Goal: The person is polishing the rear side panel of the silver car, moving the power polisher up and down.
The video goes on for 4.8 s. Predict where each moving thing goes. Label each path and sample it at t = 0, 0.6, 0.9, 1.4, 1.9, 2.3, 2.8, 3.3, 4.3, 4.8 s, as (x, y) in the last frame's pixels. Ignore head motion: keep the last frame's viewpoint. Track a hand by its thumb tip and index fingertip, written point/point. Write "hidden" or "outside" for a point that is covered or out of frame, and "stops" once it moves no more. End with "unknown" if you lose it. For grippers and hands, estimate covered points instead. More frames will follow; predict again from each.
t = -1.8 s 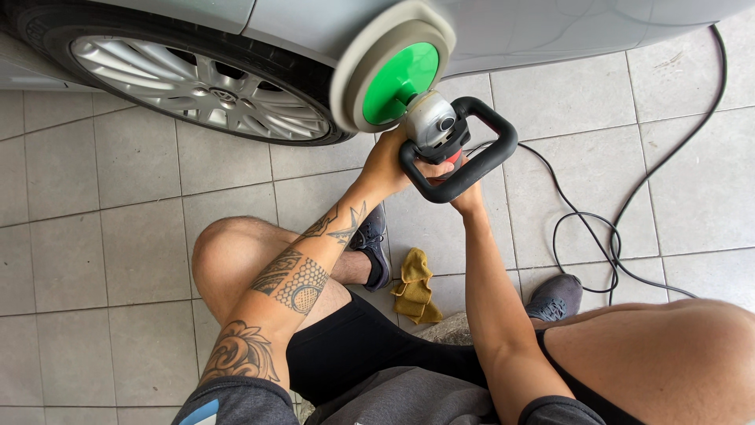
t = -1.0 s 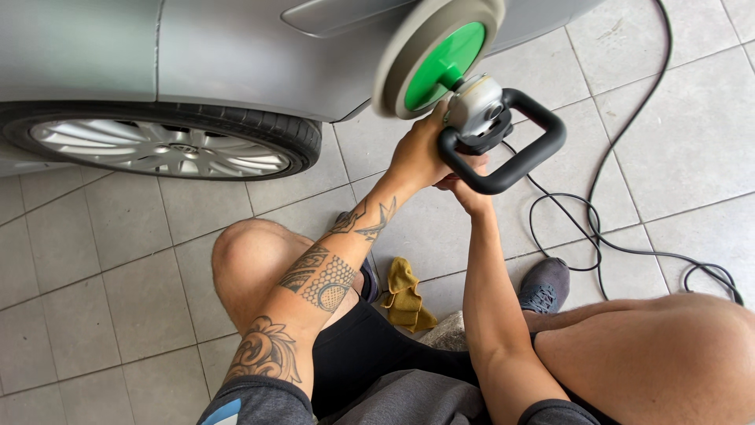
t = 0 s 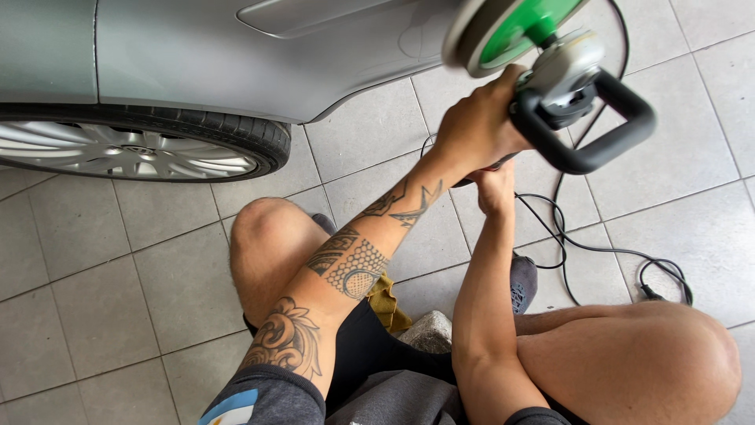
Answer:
power polisher with green pad: (564, 76) (467, 102) (427, 110) (360, 119) (306, 112) (301, 84) (321, 81) (347, 78) outside outside
left hand: (551, 144)/(524, 93) (445, 167)/(441, 127) (413, 175)/(406, 131) (357, 184)/(351, 160) (333, 174)/(316, 154) (334, 130)/(329, 117) (361, 145)/(349, 150) (408, 144)/(401, 123) (652, 85)/(601, 76) (616, 103)/(570, 83)
right hand: (464, 175)/(477, 136) (418, 195)/(429, 180) (403, 197)/(414, 181) (381, 200)/(390, 184) (364, 204)/(375, 190) (397, 190)/(412, 174) (426, 196)/(442, 167) (424, 202)/(469, 141) (554, 167)/(582, 139) (530, 169)/(563, 131)

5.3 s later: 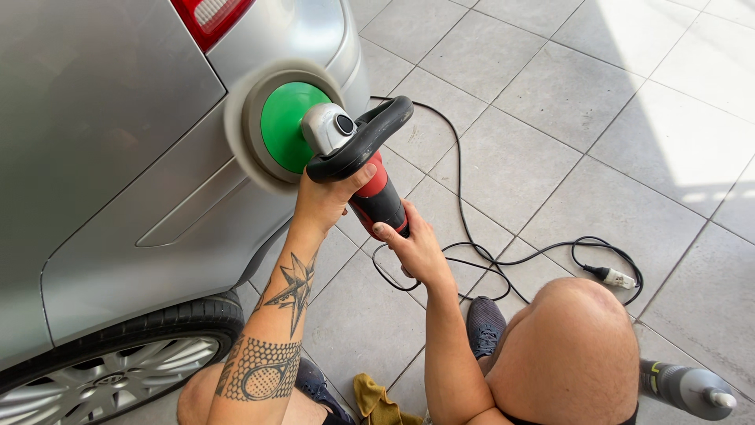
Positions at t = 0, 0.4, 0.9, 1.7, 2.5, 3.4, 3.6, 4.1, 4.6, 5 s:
power polisher with green pad: (334, 135) (311, 153) (261, 204) (250, 221) (223, 242) (213, 297) (229, 287) (264, 259) (311, 214) (356, 194)
left hand: (382, 168)/(363, 167) (360, 192)/(335, 188) (320, 230)/(304, 219) (274, 253)/(263, 241) (248, 277)/(234, 264) (243, 315)/(229, 298) (256, 315)/(240, 295) (273, 290)/(259, 266) (330, 249)/(305, 217) (374, 229)/(338, 199)
right hand: (371, 235)/(386, 210) (357, 243)/(371, 215) (329, 275)/(342, 237) (307, 289)/(330, 263) (288, 309)/(311, 281) (275, 348)/(285, 309) (284, 336)/(292, 312) (305, 301)/(310, 265) (325, 266)/(336, 262) (347, 260)/(355, 236)

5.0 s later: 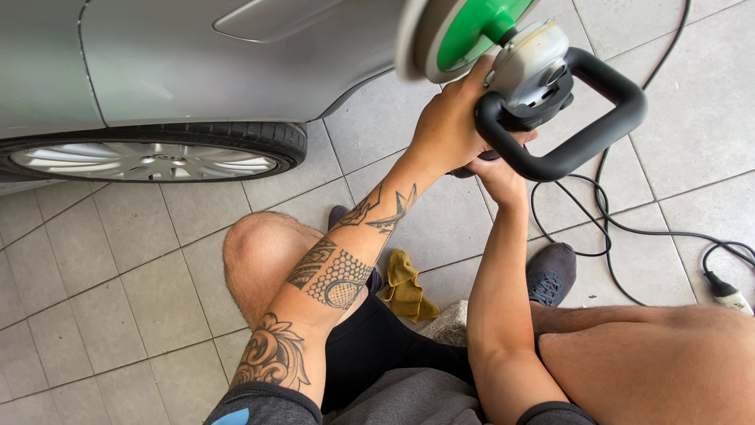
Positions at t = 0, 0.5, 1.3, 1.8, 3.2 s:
power polisher with green pad: (527, 71) (574, 64) (515, 89) (483, 100) (363, 135)
left hand: (535, 145)/(502, 70) (548, 130)/(532, 84) (511, 149)/(481, 103) (470, 159)/(434, 119) (347, 184)/(342, 167)
right hand: (457, 155)/(480, 126) (480, 153)/(486, 136) (442, 156)/(463, 128) (424, 151)/(442, 128) (378, 206)/(398, 200)

